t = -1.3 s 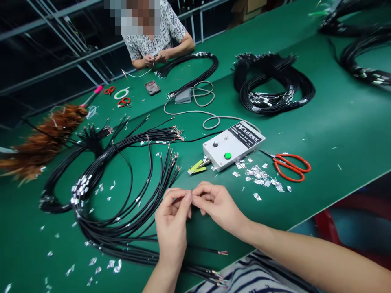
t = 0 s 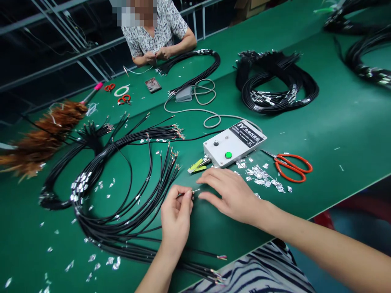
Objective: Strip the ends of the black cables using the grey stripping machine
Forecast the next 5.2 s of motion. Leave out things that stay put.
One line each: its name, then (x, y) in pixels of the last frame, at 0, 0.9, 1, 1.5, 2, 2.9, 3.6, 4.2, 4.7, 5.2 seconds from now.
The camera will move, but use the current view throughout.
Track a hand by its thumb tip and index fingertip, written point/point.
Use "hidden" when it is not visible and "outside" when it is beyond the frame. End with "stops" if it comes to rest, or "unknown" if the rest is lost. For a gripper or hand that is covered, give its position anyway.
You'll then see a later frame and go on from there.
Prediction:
black cable: (183, 195) (180, 176) (181, 176) (183, 175) (183, 176) (194, 194) (192, 202) (182, 183) (183, 177) (184, 176)
left hand: (192, 189)/(191, 196) (185, 172)/(183, 177) (186, 172)/(183, 177) (187, 172)/(186, 176) (185, 174)/(184, 178) (194, 189)/(197, 197) (193, 198)/(196, 205) (185, 180)/(185, 184) (186, 175)/(185, 179) (186, 172)/(186, 176)
right hand: (198, 191)/(196, 185) (200, 159)/(201, 165) (200, 159)/(201, 165) (202, 167)/(200, 163) (233, 165)/(231, 169) (203, 184)/(203, 189) (196, 196)/(203, 196) (201, 165)/(198, 165) (198, 160)/(202, 165) (200, 162)/(199, 162)

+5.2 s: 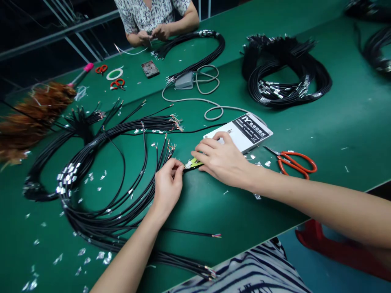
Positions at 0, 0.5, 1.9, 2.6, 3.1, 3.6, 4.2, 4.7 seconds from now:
black cable: (181, 171) (180, 171) (145, 200) hidden hidden hidden hidden hidden
black cable: (187, 233) (187, 233) hidden (181, 254) (174, 209) (168, 203) (168, 204) (169, 198)
left hand: (184, 167)/(183, 171) (182, 169)/(181, 173) (166, 200)/(174, 193) (169, 248)/(176, 258) (184, 204)/(187, 212) (180, 196)/(184, 201) (179, 200)/(182, 200) (179, 189)/(181, 195)
right hand: (199, 157)/(198, 157) (242, 161)/(238, 167) (222, 207)/(214, 211) (218, 206)/(210, 211) (201, 200)/(192, 196) (201, 200)/(182, 191) (176, 198)/(181, 200) (177, 200)/(185, 204)

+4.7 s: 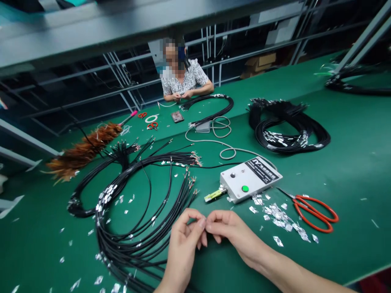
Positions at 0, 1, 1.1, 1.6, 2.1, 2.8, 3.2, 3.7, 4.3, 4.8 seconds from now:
black cable: (197, 222) (192, 210) (192, 208) (197, 202) (199, 201) (192, 204) (186, 207) hidden hidden hidden
black cable: hidden (211, 264) (211, 264) (211, 264) (211, 264) (211, 264) (206, 252) (205, 237) (211, 225) (211, 222)
left hand: (205, 216)/(204, 223) (201, 205)/(199, 212) (201, 201)/(198, 208) (204, 198)/(202, 203) (206, 196)/(204, 202) (200, 200)/(197, 206) (194, 209)/(188, 200) (180, 200)/(180, 196) (216, 225)/(215, 231) (214, 224)/(213, 228)
right hand: (203, 226)/(208, 233) (218, 196)/(215, 193) (218, 195)/(215, 191) (217, 190)/(220, 195) (220, 195)/(217, 190) (257, 199)/(254, 202) (233, 256)/(235, 258) (222, 233)/(222, 237) (226, 220)/(219, 211) (225, 231)/(217, 222)

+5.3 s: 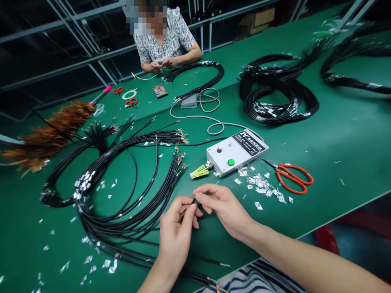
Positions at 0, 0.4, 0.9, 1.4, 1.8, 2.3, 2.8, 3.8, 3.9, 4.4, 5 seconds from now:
black cable: (192, 203) (194, 205) (199, 203) (196, 196) (180, 185) (185, 180) (187, 179) hidden hidden hidden hidden
black cable: (198, 259) (198, 259) (198, 259) (198, 259) hidden hidden hidden hidden hidden (155, 248) (143, 230)
bundle of black cables: (102, 222) (102, 222) (102, 222) (102, 222) (102, 222) (102, 222) (102, 222) (101, 224) (100, 225) (92, 222) (101, 226)
left hand: (197, 203)/(197, 206) (203, 203)/(203, 195) (195, 204)/(202, 206) (192, 194)/(196, 202) (183, 181)/(184, 185) (187, 177)/(189, 182) (188, 177)/(190, 182) (166, 192)/(162, 183) (163, 190)/(162, 188) (117, 164)/(107, 171) (184, 223)/(188, 226)
right hand: (194, 194)/(193, 197) (195, 203)/(198, 204) (205, 196)/(204, 203) (199, 190)/(205, 195) (203, 171)/(204, 170) (203, 166)/(206, 171) (235, 163)/(230, 163) (210, 246)/(198, 242) outside/(187, 280) outside/(184, 280) (196, 218)/(189, 211)

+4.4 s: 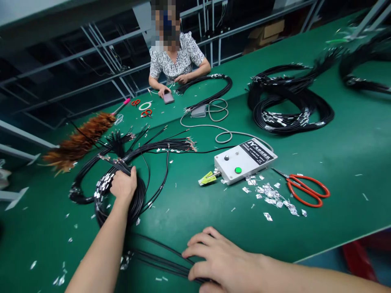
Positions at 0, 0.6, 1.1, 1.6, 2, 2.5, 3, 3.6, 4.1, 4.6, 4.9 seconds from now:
black cable: (165, 247) (154, 227) (167, 220) (170, 222) (215, 222) stops
black cable: hidden hidden hidden hidden (164, 260) (163, 250) (162, 247) (210, 224) (199, 207) (199, 208) (202, 209)
bundle of black cables: (110, 218) (118, 220) stops
small bunch of black cables: (162, 263) (162, 263) (162, 263) (162, 263) (156, 257) (158, 250) (156, 249) (158, 242) stops
left hand: (133, 166)/(124, 173) (192, 226)/(196, 230) (210, 207)/(214, 209) (210, 210)/(214, 210) (194, 279)/(205, 282) (202, 258)/(207, 263) (193, 251)/(209, 241) (207, 220)/(214, 222) (207, 203)/(211, 209) stops
right hand: outside/(190, 283) (203, 222)/(197, 214) (223, 200)/(219, 196) (223, 203)/(220, 205) (240, 207)/(237, 209) (232, 218)/(227, 220) (230, 217)/(226, 220) (222, 214)/(223, 220) (211, 202)/(212, 202) (214, 197)/(212, 200) (214, 203)/(213, 204)

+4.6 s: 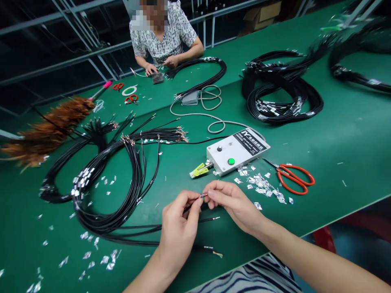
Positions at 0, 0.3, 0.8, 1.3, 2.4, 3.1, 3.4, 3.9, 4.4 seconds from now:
black cable: (189, 205) (192, 206) (191, 206) (190, 205) (194, 207) (193, 199) (192, 197) (187, 199) (183, 194)
left hand: (201, 199)/(205, 204) (198, 201)/(204, 206) (199, 202)/(203, 207) (200, 201)/(203, 204) (200, 202)/(206, 209) (194, 198)/(200, 196) (203, 196)/(203, 198) (196, 193)/(193, 199) (192, 189)/(189, 196)
right hand: (206, 193)/(203, 196) (205, 199)/(204, 199) (209, 196)/(204, 192) (213, 192)/(209, 191) (206, 199)/(206, 200) (196, 201)/(201, 204) (198, 203)/(202, 203) (205, 197)/(205, 196) (204, 182)/(207, 187)

